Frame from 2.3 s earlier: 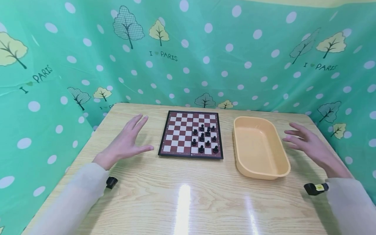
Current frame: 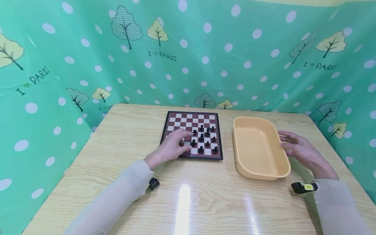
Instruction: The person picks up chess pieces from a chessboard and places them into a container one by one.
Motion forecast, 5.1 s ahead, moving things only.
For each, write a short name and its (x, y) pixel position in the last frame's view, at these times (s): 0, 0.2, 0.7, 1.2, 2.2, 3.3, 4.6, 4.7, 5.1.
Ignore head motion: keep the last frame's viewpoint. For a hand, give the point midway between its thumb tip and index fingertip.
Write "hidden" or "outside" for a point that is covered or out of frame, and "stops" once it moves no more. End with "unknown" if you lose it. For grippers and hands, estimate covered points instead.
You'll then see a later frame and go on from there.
black chess pawn: (193, 143) (193, 143) (193, 143) (194, 141) (194, 141) (196, 139) (244, 146) (248, 148) (261, 157)
left hand: (190, 141) (191, 141) (193, 142) (193, 143) (193, 142) (196, 139) (245, 147) (249, 149) (262, 157)

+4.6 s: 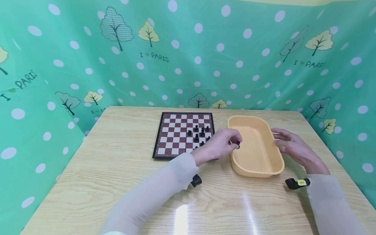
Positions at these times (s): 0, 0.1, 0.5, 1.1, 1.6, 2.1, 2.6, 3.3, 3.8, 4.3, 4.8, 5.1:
black chess pawn: (238, 145) (242, 147) (254, 155) (262, 159) (260, 162) stops
left hand: (239, 145) (243, 147) (256, 155) (262, 159) (260, 163) (258, 164) (257, 162) (245, 152) (229, 150) (209, 148) (195, 148) (194, 150)

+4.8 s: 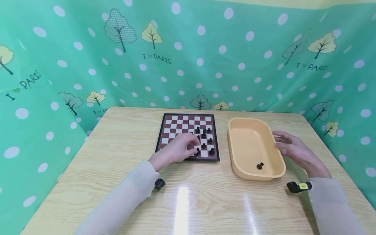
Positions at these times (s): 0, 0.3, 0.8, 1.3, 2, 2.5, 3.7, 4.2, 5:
black chess piece: (197, 152) (197, 152) (198, 152) (198, 151) (208, 147) (227, 147) (254, 162) (253, 167) (251, 169)
left hand: (196, 150) (195, 151) (197, 152) (197, 153) (207, 147) (227, 147) (254, 164) (253, 169) (252, 169)

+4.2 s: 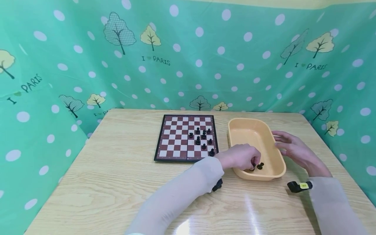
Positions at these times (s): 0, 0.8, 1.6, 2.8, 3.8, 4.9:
left hand: (253, 169) (252, 169) (251, 166) (231, 158) (199, 143) (191, 135)

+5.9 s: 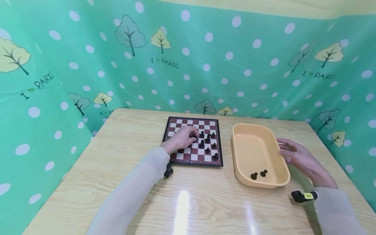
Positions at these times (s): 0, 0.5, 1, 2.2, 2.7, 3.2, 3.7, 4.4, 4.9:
short black chess piece: (195, 138) (195, 138) (193, 138) (227, 143) (245, 153) (255, 164) (254, 171) (250, 172) (250, 171)
left hand: (195, 139) (195, 138) (193, 139) (228, 143) (247, 155) (255, 166) (252, 172) (249, 169) (250, 168)

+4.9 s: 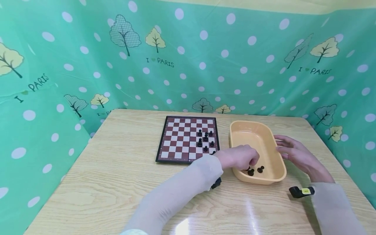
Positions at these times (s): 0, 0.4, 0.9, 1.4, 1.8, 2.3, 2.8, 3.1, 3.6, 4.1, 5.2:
tall black chess piece: (199, 143) (199, 143) (199, 143) (199, 143) (199, 143) (199, 143) (200, 142) (201, 141) (208, 138) (229, 142) (257, 156)
left hand: (247, 166) (246, 162) (231, 156) (209, 149) (202, 144) (200, 141) (200, 142) (200, 142) (208, 137) (230, 142) (258, 155)

